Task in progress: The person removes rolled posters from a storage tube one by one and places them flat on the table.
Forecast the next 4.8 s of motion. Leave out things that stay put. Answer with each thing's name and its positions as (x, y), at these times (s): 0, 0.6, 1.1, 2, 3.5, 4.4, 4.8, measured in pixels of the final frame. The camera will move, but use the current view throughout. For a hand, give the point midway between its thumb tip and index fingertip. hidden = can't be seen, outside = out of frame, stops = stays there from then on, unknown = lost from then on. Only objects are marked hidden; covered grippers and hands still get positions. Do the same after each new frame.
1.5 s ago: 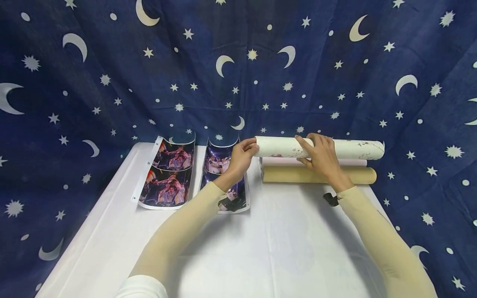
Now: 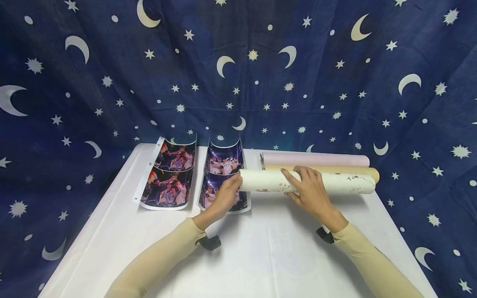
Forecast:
white floral storage tube: (308, 182) (302, 187) (298, 191) (301, 191) (306, 192) (313, 190) (317, 189)
left hand: (243, 176) (243, 180) (241, 182) (244, 183) (228, 178) (216, 174) (209, 171)
right hand: (285, 183) (281, 188) (280, 191) (263, 188) (272, 189) (278, 186) (282, 186)

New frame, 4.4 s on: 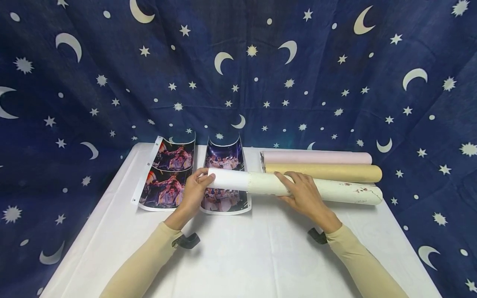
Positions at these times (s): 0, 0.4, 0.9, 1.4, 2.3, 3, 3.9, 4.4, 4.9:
white floral storage tube: (315, 190) (319, 189) (324, 189) (327, 190) (331, 191) (334, 192) (339, 195) (335, 197) (330, 190)
World Champions poster: (230, 180) (237, 180) (240, 179) (240, 178) (236, 176) (227, 174) (212, 172) (201, 163) (201, 162)
left hand: (215, 174) (208, 171) (201, 169) (195, 167) (184, 164) (171, 162) (156, 160) (145, 157) (146, 156)
right hand: (279, 186) (283, 186) (288, 186) (291, 186) (295, 186) (299, 185) (304, 187) (298, 194) (296, 191)

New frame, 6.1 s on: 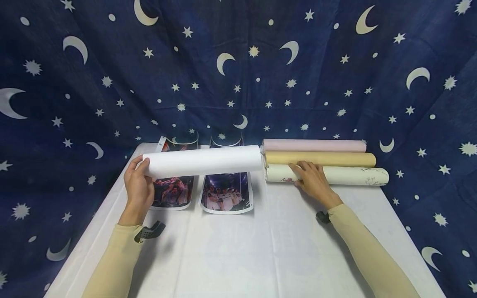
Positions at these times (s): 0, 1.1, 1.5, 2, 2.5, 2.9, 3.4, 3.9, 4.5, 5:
World Champions poster: (203, 161) (244, 164) (263, 165) (262, 168) (254, 163) (251, 164) (249, 166) (252, 169) (255, 173) (253, 177)
left hand: (149, 155) (190, 151) (206, 148) (205, 150) (208, 154) (233, 169) (237, 173) (229, 171) (220, 169) (222, 171)
right hand: (294, 174) (272, 184) (267, 174) (268, 173) (271, 171) (267, 171) (265, 173) (278, 168) (290, 169) (285, 178)

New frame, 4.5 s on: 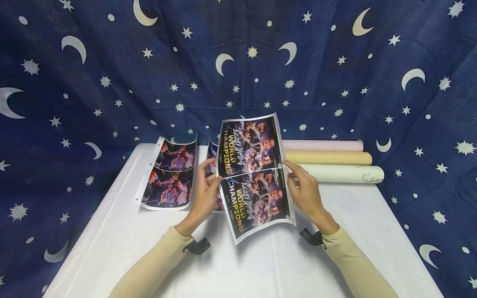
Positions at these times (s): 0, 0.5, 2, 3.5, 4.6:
World Champions poster: (254, 172) (253, 177) (238, 157) (241, 151) (251, 165)
left hand: (219, 168) (221, 171) (209, 165) (206, 164) (202, 167)
right hand: (289, 169) (284, 177) (301, 165) (290, 172) (307, 176)

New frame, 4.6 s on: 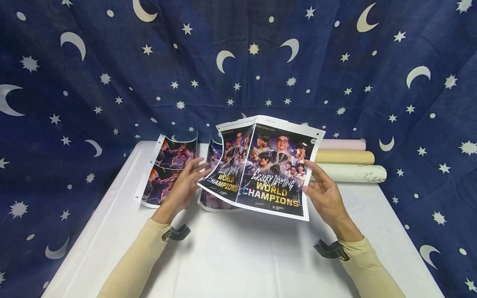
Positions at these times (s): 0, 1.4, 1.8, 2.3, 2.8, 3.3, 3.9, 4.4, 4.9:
World Champions poster: (252, 164) (271, 181) (277, 187) (293, 193) (307, 200) (316, 207) stops
left hand: (203, 165) (224, 175) (231, 181) (247, 189) (264, 196) (276, 206) (281, 210) (280, 209) (285, 214)
right hand: (308, 175) (321, 188) (326, 194) (342, 198) (352, 204) (360, 209) (363, 211) (361, 210) (353, 209)

